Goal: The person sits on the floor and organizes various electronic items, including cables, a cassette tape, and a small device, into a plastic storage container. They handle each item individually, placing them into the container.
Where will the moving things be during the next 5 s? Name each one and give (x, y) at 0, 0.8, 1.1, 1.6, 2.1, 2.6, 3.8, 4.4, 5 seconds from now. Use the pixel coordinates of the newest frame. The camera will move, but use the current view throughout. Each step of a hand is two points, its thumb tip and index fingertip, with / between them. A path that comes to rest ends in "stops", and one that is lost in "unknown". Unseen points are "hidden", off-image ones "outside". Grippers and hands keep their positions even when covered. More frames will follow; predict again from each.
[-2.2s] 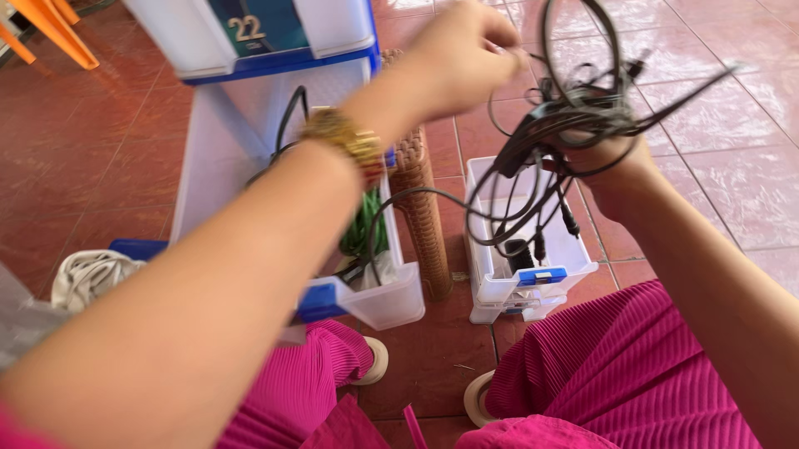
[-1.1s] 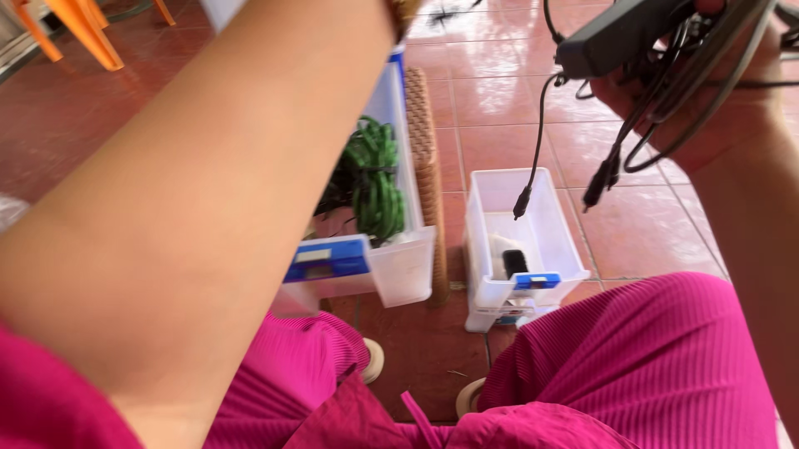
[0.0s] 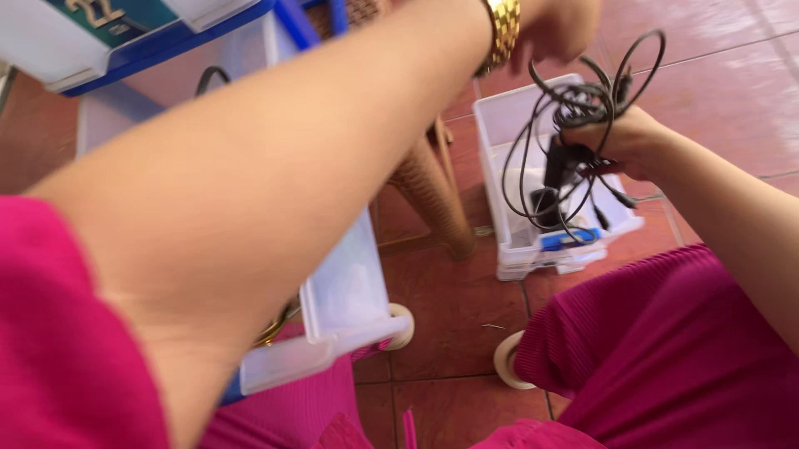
tangled thin black cables with adapter: (574, 150) (527, 183) (519, 197) stops
coiled green cable: (277, 261) (277, 261) (277, 261) (277, 261) (277, 261) (254, 230) outside outside outside
left hand: (560, 61)/(531, 66) (513, 136)/(486, 108) (494, 88)/(499, 81) (139, 153)/(148, 143) (152, 222)/(163, 214) (167, 223)/(175, 216) (1, 290)/(146, 228) outside/(101, 202) outside/(105, 196)
right hand: (559, 137)/(561, 137) (544, 167)/(556, 119) (521, 135)/(524, 107) (307, 29)/(304, 5) (292, 204)/(333, 179) (296, 175)/(314, 148) (133, 51)/(122, 43) (160, 121)/(186, 93) (162, 194)/(189, 173)

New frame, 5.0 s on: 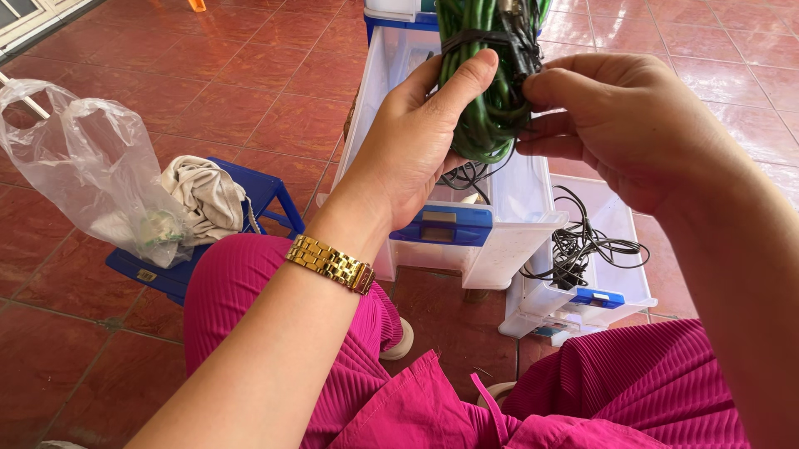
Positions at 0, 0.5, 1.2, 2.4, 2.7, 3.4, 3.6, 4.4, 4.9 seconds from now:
tangled thin black cables with adapter: (577, 249) (577, 249) (577, 249) (578, 235) (556, 244) (546, 262) stops
coiled green cable: (489, 62) (517, 60) (657, 96) (658, 197) (593, 233) (571, 259) stops
thick black power cord: (464, 175) (464, 175) (464, 175) (464, 175) (464, 175) (464, 175) (464, 175) (464, 175) (411, 138)
left hand: (483, 56)/(499, 63) (512, 88)/(497, 54) (617, 87)/(596, 59) (585, 258)/(568, 246) (568, 275)/(552, 267) (605, 287)/(592, 272) (670, 280)/(670, 266) (375, 122)/(373, 113) (381, 127)/(377, 109)
right hand: (541, 76)/(521, 81) (587, 62)/(560, 72) (698, 68)/(638, 73) (651, 187)/(645, 200) (593, 230)/(620, 225) (610, 231)/(611, 232) (600, 188)/(589, 187) (415, 160)/(377, 117) (433, 130)/(433, 128)

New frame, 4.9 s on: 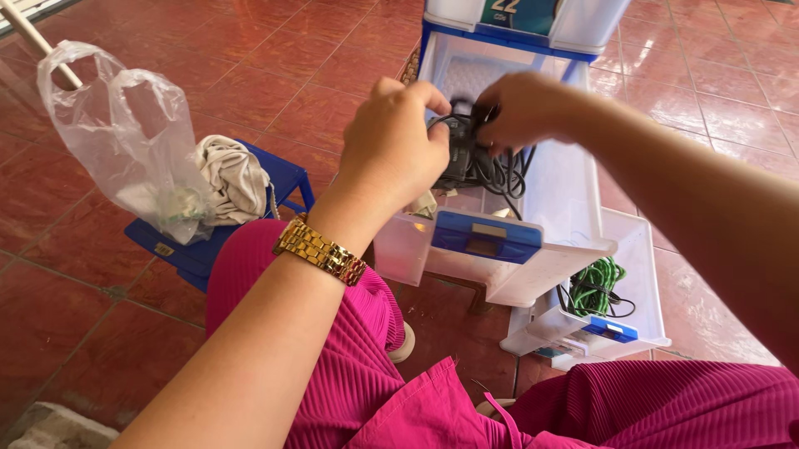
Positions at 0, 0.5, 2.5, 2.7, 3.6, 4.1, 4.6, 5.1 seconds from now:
thick black power cord: (474, 143) (577, 81) (629, 76) (565, 86) (709, 153) outside (669, 231) (616, 251)
left hand: (440, 129)/(438, 111) (536, 47)/(503, 23) (502, 116)/(469, 121) (490, 136)/(463, 146) unknown
right hand: (482, 137)/(480, 135) (619, 44)/(589, 52) outside/(671, 8) (666, 13)/(644, 33) unknown

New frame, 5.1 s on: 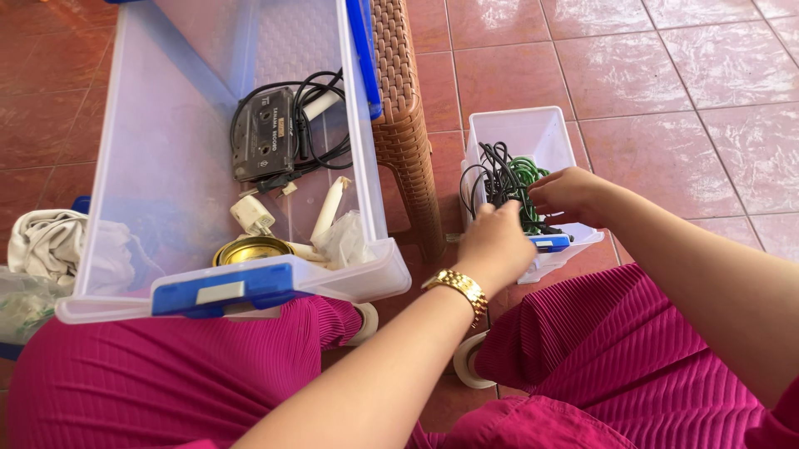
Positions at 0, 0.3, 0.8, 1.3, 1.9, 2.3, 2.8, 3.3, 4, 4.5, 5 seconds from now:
thick black power cord: (502, 178) (465, 226) stops
small clear bag of screws: (346, 239) (346, 239) hidden hidden (248, 53) (220, 32) (193, 39) (163, 58) (161, 77) (224, 106) (293, 217)
left hand: (519, 238)/(515, 206) (621, 187)/(617, 147) (132, 102)/(148, 75) (120, 149)/(134, 130) (134, 90)/(138, 69) (103, 79)/(138, 65) (59, 62)/(106, 39) (26, 50)/(83, 80) (46, 65)/(105, 60) (90, 130)/(84, 113) (120, 158)/(132, 144)
right hand: (532, 193)/(528, 190) (517, 87)/(512, 103) (263, 117)/(248, 109) (316, 195)/(318, 201) outside outside outside outside (195, 16)/(209, 32) (223, 114)/(206, 33) (283, 207)/(243, 189)

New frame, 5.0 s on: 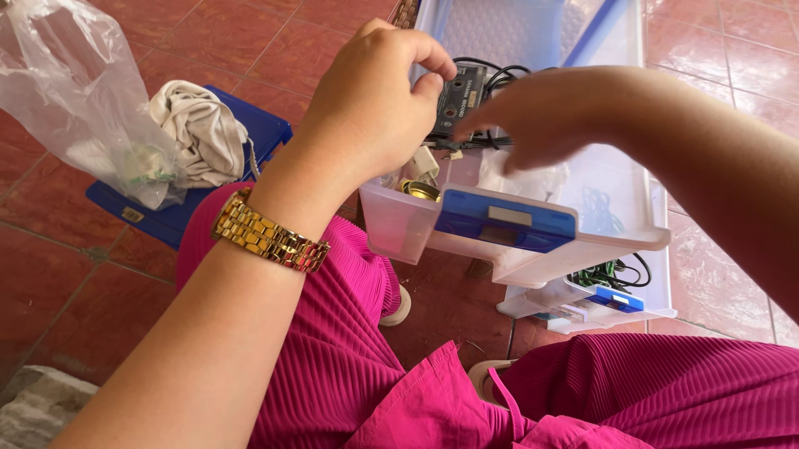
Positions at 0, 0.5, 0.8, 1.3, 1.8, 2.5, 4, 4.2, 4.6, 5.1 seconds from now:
round brass fitting: (421, 190) (452, 173) (522, 111) (546, 127) (561, 125) (577, 129) hidden (519, 136) stops
cream plastic sticks: (507, 180) (507, 180) (507, 180) (489, 207) (477, 225) (477, 34) (409, 188) (409, 188) (427, 181) (416, 190)
white USB charger plug: (423, 163) (423, 163) (423, 163) (423, 163) (423, 163) (423, 163) hidden hidden (467, 178) (497, 153)
left hand: (432, 81)/(442, 74) (429, 78)/(436, 66) (467, 104)/(487, 93) (439, 198)/(443, 200) (451, 233)/(436, 200) (481, 69)/(443, 91) (429, 141)/(432, 129) (440, 102)/(442, 95) (458, 78)/(457, 79) (494, 114)/(494, 96)
right hand: (500, 176)/(455, 146) (469, 168)/(456, 146) (532, 111)/(545, 75) (541, 126)/(546, 115) (558, 123)/(547, 120) (516, 150)/(490, 102) (432, 190)/(425, 177) (430, 211)/(443, 187) (478, 208)/(473, 160) (477, 196)/(492, 143)

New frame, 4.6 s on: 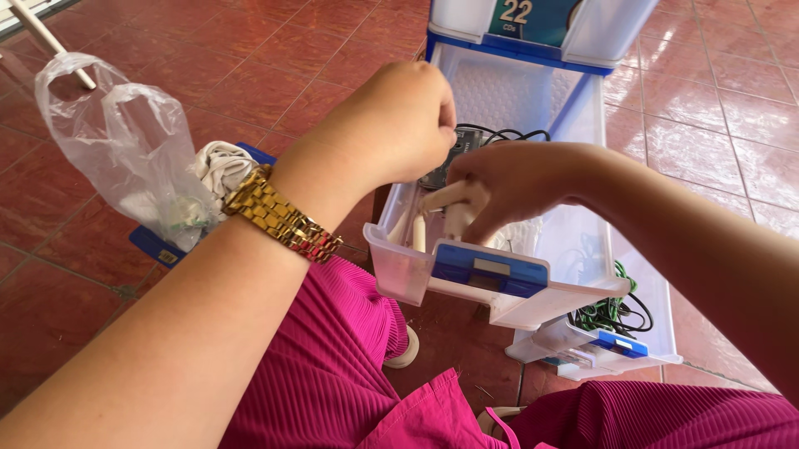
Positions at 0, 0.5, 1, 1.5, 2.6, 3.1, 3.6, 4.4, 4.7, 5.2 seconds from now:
white USB charger plug: (459, 218) (482, 196) (461, 218) (443, 236) (377, 48) (332, 0) hidden hidden hidden hidden
clear plastic carrier bag: (125, 152) (125, 152) (125, 152) (125, 152) (141, 169) (147, 132) (288, 137) (87, 147) (142, 204) (164, 204)
left hand: (443, 132)/(444, 133) (475, 163)/(476, 147) (440, 147)/(442, 137) (432, 142)/(439, 132) (126, 83)/(88, 53) (139, 23)/(132, 28) (304, 35)/(295, 23) (89, 34)/(73, 54) (178, 201)/(157, 195) (207, 150)/(142, 123)
right hand: (470, 247)/(465, 201) (465, 236)/(479, 187) (431, 240)/(407, 209) (460, 159)/(491, 162) (389, 55)/(387, 86) outside/(335, 2) (364, 77)/(324, 23) (391, 72)/(381, 68) (463, 103)/(454, 102) (476, 218)/(472, 217)

